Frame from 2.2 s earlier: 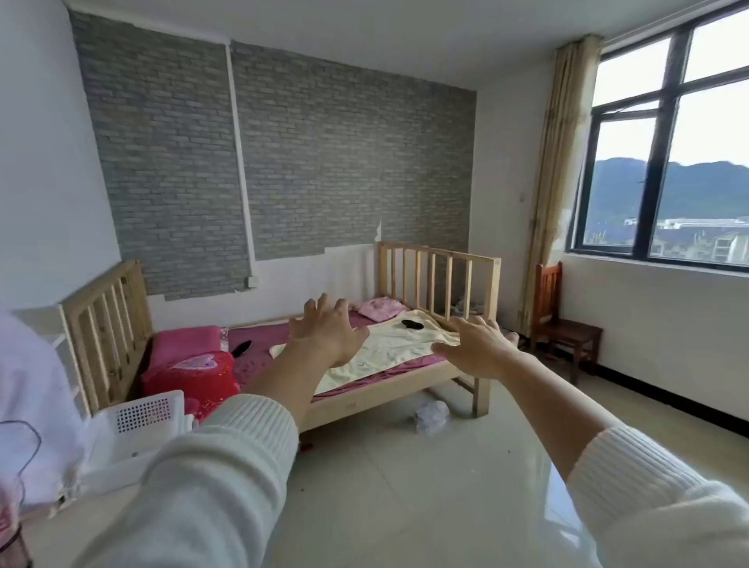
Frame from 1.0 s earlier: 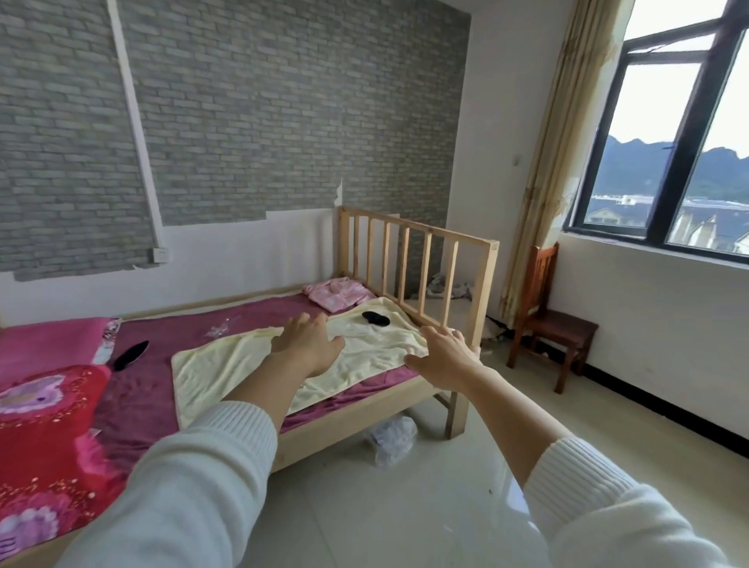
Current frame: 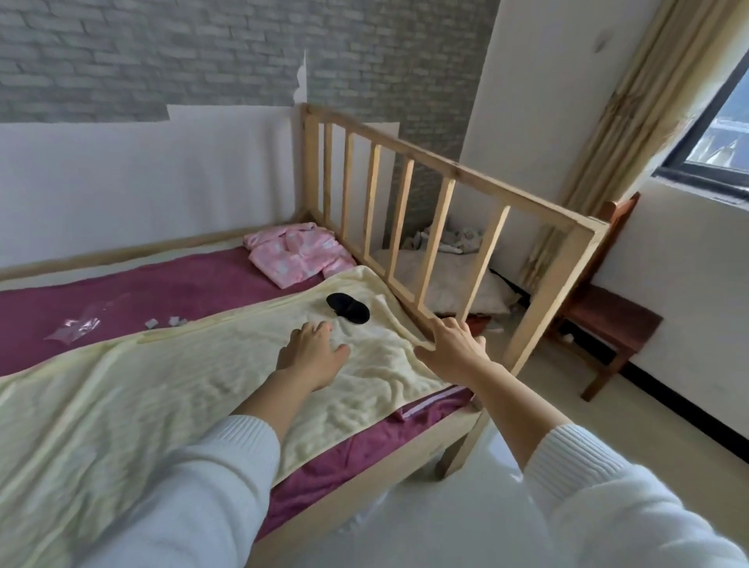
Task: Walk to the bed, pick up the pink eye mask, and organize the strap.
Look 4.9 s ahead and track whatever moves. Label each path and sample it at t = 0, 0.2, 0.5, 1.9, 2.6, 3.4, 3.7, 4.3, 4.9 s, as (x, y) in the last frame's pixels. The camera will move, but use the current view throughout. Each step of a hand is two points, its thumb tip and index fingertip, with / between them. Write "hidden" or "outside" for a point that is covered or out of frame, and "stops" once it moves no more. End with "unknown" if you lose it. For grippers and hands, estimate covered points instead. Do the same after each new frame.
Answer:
pink eye mask with black back: (348, 308) (348, 308) (348, 308) (345, 262) (342, 242) (311, 226) (321, 219) (338, 225) (302, 271)
left hand: (344, 341)/(329, 325) (343, 309)/(330, 301) (344, 298)/(334, 296) (332, 259)/(340, 261) (322, 234)/(317, 234) (297, 230)/(299, 231) (308, 220)/(310, 220) (334, 223)/(338, 219) (294, 261)/(293, 269)
right hand: (413, 346)/(429, 322) (399, 315)/(410, 296) (386, 301)/(395, 293) (356, 268)/(353, 267) (351, 241)/(338, 237) (357, 202)/(365, 212) (362, 189)/(351, 176) (337, 214)/(335, 211) (312, 269)/(311, 277)

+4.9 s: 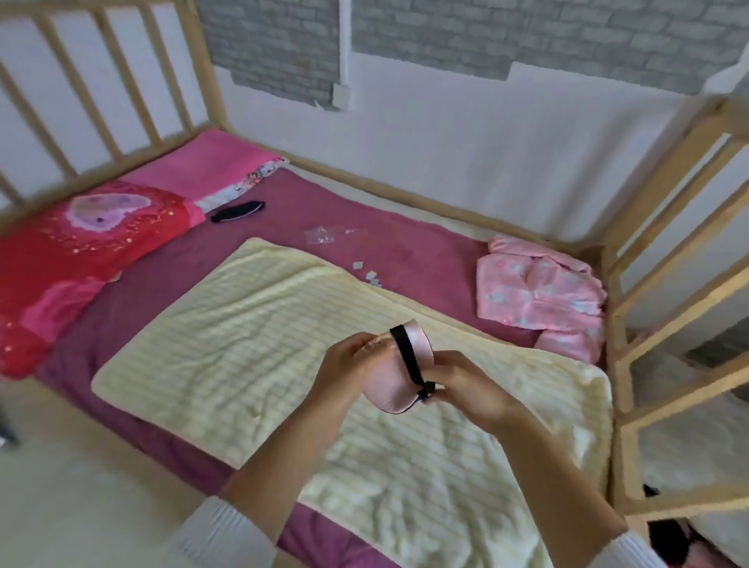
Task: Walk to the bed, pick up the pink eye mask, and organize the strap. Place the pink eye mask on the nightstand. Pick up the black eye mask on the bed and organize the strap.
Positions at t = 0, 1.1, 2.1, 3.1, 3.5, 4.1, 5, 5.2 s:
pink eye mask with black back: (398, 368) outside outside hidden hidden hidden hidden hidden
black and lavender eye mask: (238, 211) (238, 211) (238, 211) (238, 211) (238, 211) (238, 211) (126, 176) (92, 188)
left hand: (394, 349)/(392, 355) outside outside (62, 235)/(75, 235) (157, 228)/(164, 225) (191, 254)/(195, 251) (123, 201)/(137, 215) (87, 191)/(94, 196)
right hand: (413, 376)/(408, 384) outside outside (112, 231)/(105, 229) (187, 218)/(197, 219) (226, 225)/(232, 212) (136, 184)/(125, 182) (90, 179)/(89, 187)

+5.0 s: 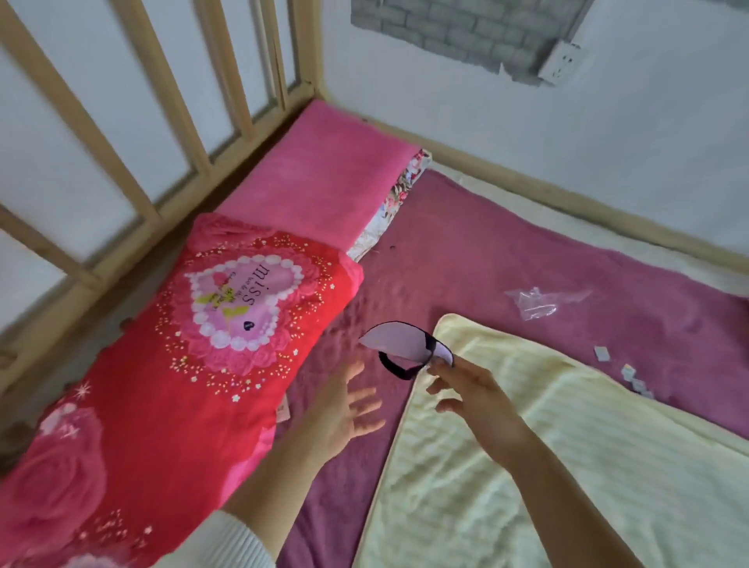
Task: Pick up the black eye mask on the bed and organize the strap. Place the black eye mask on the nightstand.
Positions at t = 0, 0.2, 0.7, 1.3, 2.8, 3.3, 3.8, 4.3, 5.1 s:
black and lavender eye mask: (406, 345) (404, 430) outside outside outside outside outside hidden outside
left hand: (361, 361)/(369, 369) (352, 402)/(369, 412) outside outside unknown
right hand: (429, 363)/(415, 367) (443, 452)/(427, 458) outside outside outside unknown

